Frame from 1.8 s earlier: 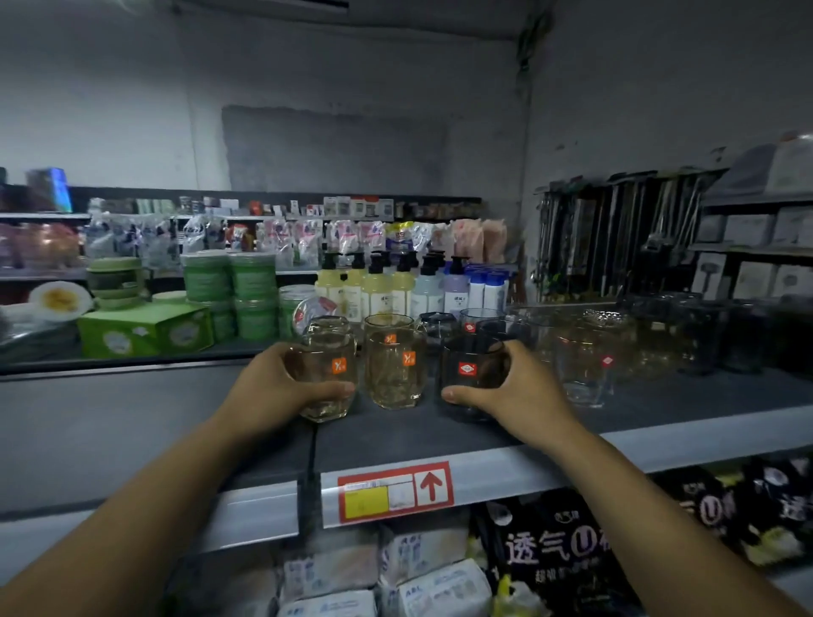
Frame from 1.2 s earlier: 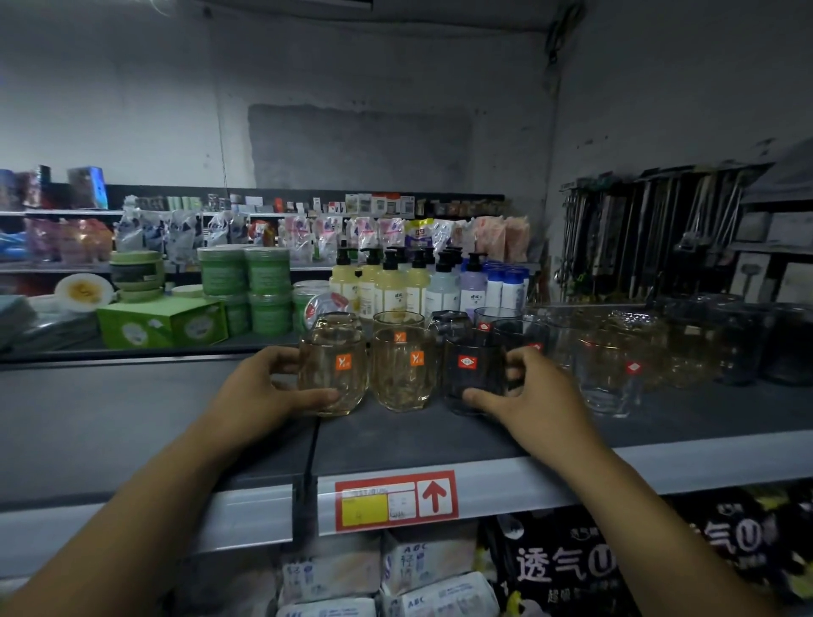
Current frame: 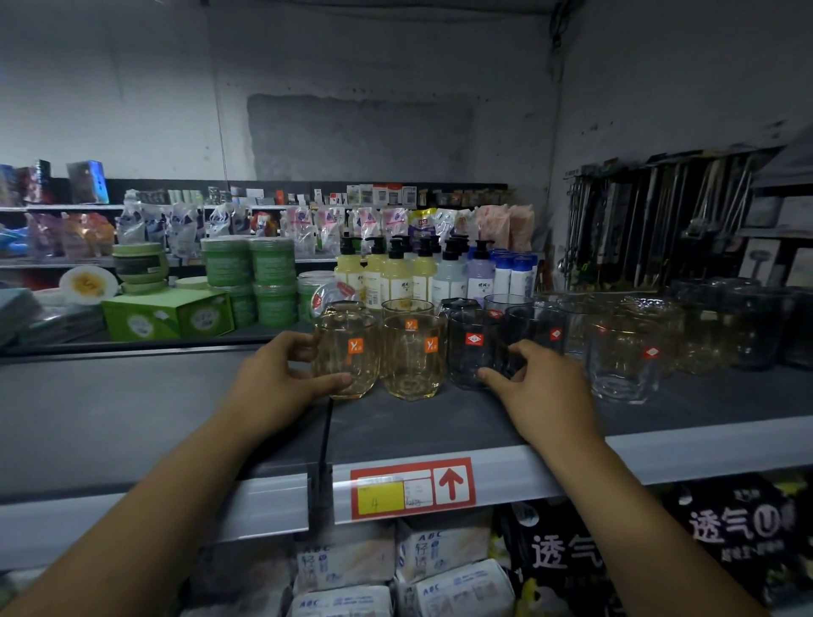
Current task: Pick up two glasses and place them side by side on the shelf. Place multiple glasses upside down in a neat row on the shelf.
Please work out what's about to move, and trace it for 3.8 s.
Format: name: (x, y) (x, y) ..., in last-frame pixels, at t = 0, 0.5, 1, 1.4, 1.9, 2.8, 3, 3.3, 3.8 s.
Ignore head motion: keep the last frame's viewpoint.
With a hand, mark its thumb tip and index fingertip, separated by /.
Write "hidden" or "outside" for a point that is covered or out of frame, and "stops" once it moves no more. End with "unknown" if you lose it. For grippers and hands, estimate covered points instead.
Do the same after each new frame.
left hand: (348, 379)/(319, 341) (345, 359)/(315, 338) (611, 390)/(592, 365) outside outside outside outside outside outside
right hand: (481, 364)/(500, 354) (485, 367)/(503, 348) (692, 391)/(680, 361) outside outside outside outside outside outside

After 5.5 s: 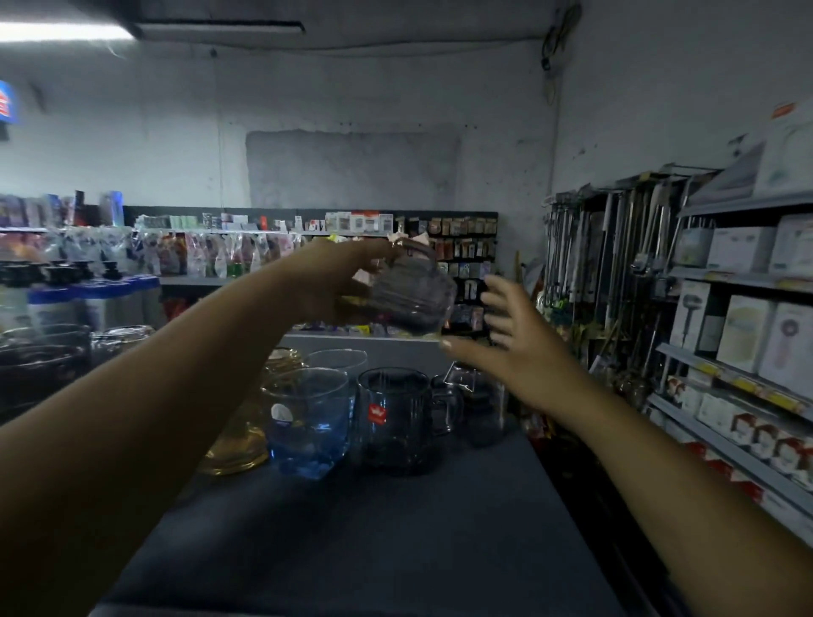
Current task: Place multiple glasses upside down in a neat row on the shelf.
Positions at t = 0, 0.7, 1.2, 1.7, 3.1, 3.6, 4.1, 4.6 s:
clear gray glass mug: (480, 405) (480, 405) (480, 405) (480, 405) (461, 395) (435, 398) stops
dimpled glass mug with red sticker: (409, 293) (421, 315) (424, 355) (406, 373) hidden hidden hidden hidden
dimpled glass mug with red sticker: (395, 417) (395, 417) (395, 417) (395, 417) (395, 417) (396, 427) (411, 396) (413, 378)
left hand: (405, 252)/(390, 278) (351, 334)/(345, 325) (352, 354)/(349, 355) (353, 354)/(345, 364) (409, 355)/(419, 353) (411, 439)/(422, 372) (418, 396)/(420, 334) (374, 397)/(358, 353)
right hand: (443, 342)/(480, 272) (392, 326)/(425, 300) (388, 362)/(421, 333) (391, 369)/(419, 357) (450, 370)/(475, 349) (433, 412)/(448, 385) (437, 433)/(450, 399) (419, 392)/(440, 331)

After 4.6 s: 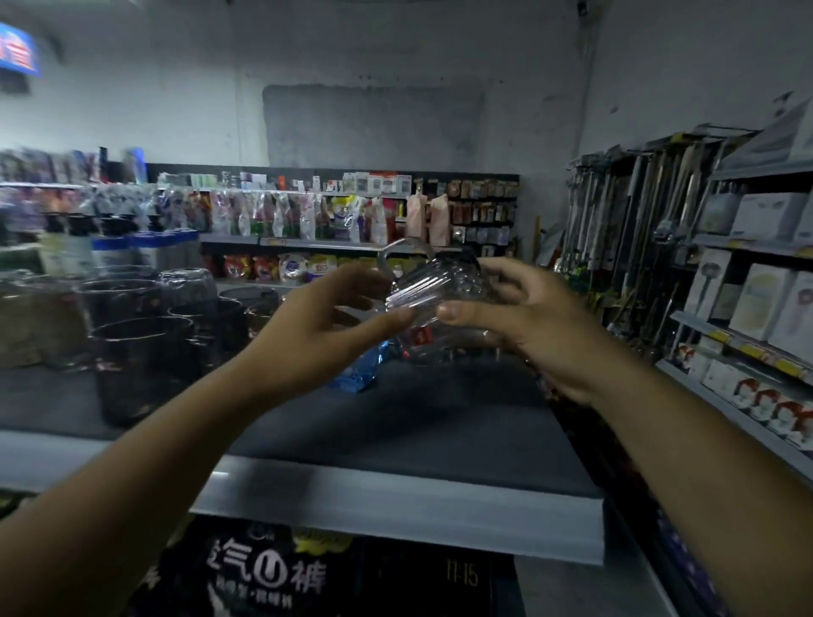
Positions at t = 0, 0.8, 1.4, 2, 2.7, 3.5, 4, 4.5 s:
clear gray glass mug: (454, 329) (454, 329) (454, 329) (454, 329) (470, 333) (482, 336) stops
dimpled glass mug with red sticker: (438, 305) (420, 361) (413, 356) (414, 356) (414, 356) (419, 357) stops
left hand: (408, 316)/(393, 288) (342, 341)/(356, 321) (340, 342)/(361, 315) (400, 345)/(416, 298) (405, 322)/(413, 306) (431, 303)/(435, 309) (442, 305)/(437, 311) (406, 280)/(401, 290)
right hand: (443, 313)/(461, 269) (388, 362)/(422, 317) (397, 359)/(437, 316) (448, 277)/(419, 271) (462, 288)/(442, 282) (470, 342)/(501, 306) (466, 342)/(503, 308) (477, 316)/(501, 278)

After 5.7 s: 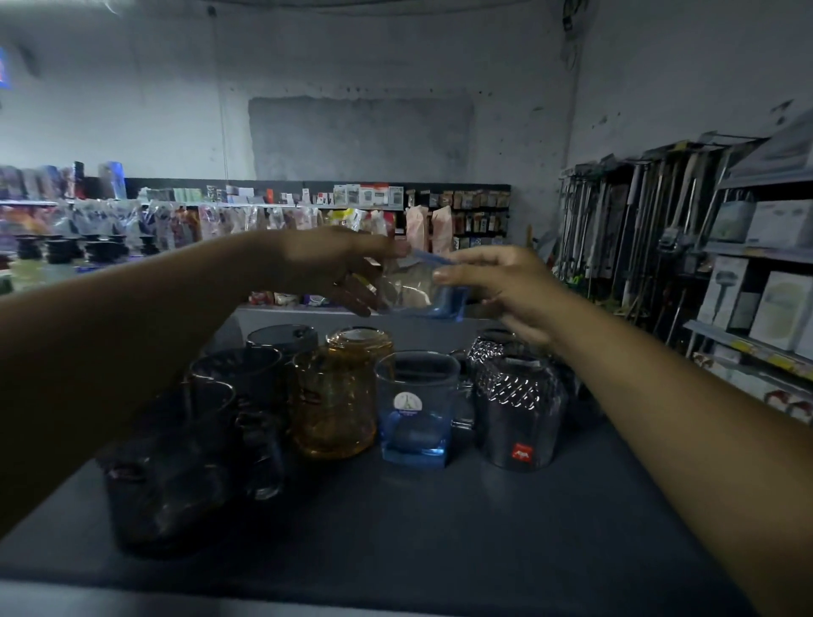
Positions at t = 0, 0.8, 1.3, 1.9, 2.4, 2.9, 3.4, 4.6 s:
blue square glass: (423, 288) (404, 280) (424, 309) (416, 343) (400, 370) (370, 423) stops
blue square glass: (417, 407) (417, 407) (417, 407) (417, 407) (418, 409) (408, 345) (410, 337) (424, 409)
left hand: (405, 264)/(399, 279) (409, 302)/(405, 279) (384, 326)/(395, 318) (385, 319)/(402, 324) (420, 405)/(446, 346) (423, 340)/(434, 281) (360, 363)/(370, 303) (326, 387)/(351, 370)
right hand: (438, 286)/(446, 268) (412, 237)/(425, 258) (429, 300)/(441, 267) (416, 355)/(420, 322) (435, 338)/(439, 313) (440, 331)/(445, 302) (400, 348)/(430, 292) (404, 414)/(422, 356)

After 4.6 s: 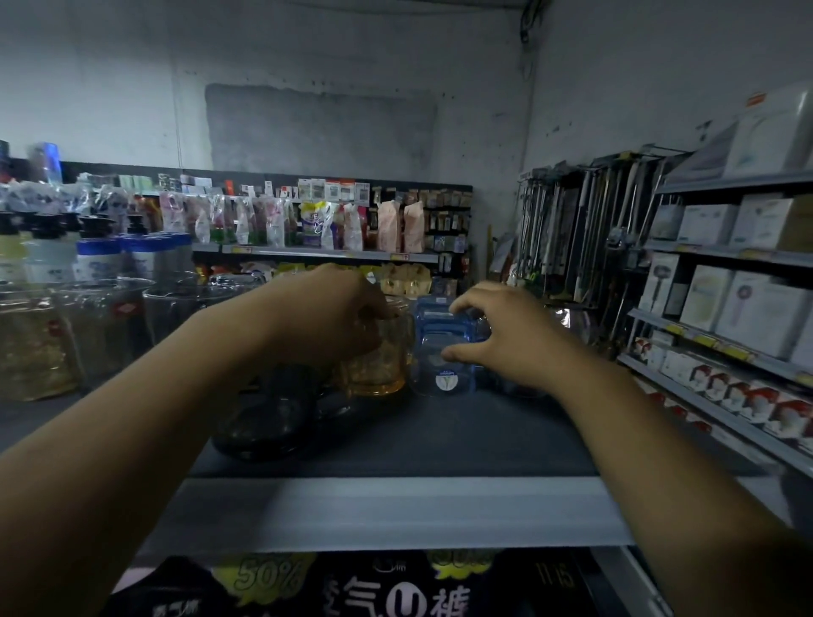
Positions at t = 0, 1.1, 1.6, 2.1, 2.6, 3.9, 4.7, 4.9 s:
amber glass mug: (375, 356) (372, 299) (371, 248) (378, 315) (378, 357) stops
small smoky glass mug: (312, 307) (312, 307) (312, 307) (312, 307) (312, 307) (312, 307) (306, 289) (299, 274)
left hand: (383, 328)/(397, 318) (368, 265)/(370, 263) (320, 261)/(328, 264) (278, 350)/(277, 341) (271, 361)/(272, 352) (277, 246)/(282, 243) (299, 242)/(309, 239) (295, 249)/(304, 226)
right hand: (439, 355)/(449, 310) (415, 331)/(421, 301) (381, 257)/(408, 226) (349, 324)/(379, 296) (347, 351)/(396, 333) (333, 310)/(306, 275) (324, 302)/(295, 267) (321, 270)/(299, 231)

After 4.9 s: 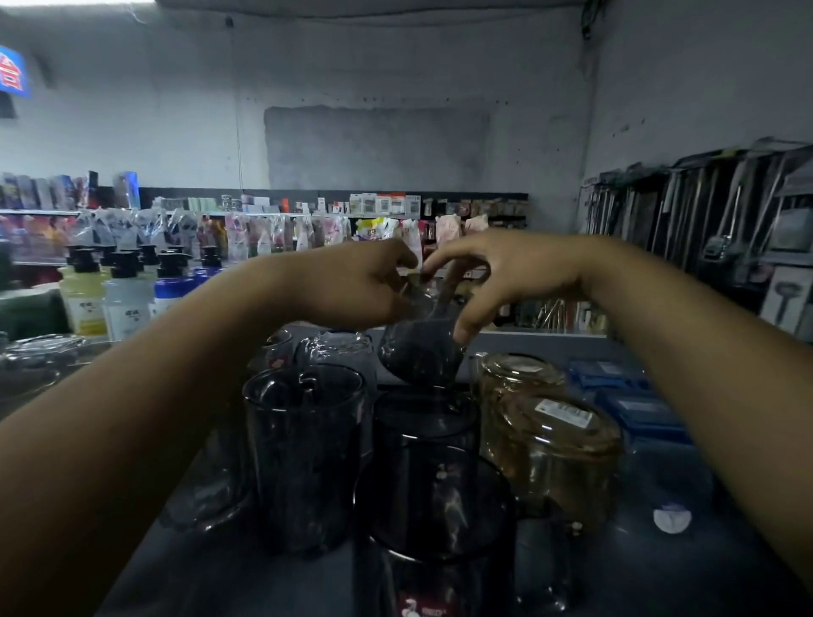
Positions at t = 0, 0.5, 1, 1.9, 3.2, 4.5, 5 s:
blue square glass: (606, 375) (606, 375) (606, 375) (606, 375) (606, 375) (620, 384) (658, 397)
blue square glass: (661, 468) (661, 468) (661, 468) (661, 468) (661, 468) (685, 474) (690, 491)
small smoky glass mug: (423, 337) (404, 292) (410, 216) (434, 355) (436, 383) (482, 406) hidden
left hand: (420, 305)/(422, 270) (427, 307)/(392, 243) (440, 232)/(361, 206) (387, 342)/(351, 346) (421, 359)/(454, 366) (574, 360)/(610, 362) (509, 377)/(529, 364)
right hand: (456, 333)/(417, 277) (435, 235)/(429, 220) (421, 208)/(386, 224) (389, 369)/(428, 330) (537, 361)/(518, 357) (707, 456)/(647, 398) (610, 432)/(582, 397)

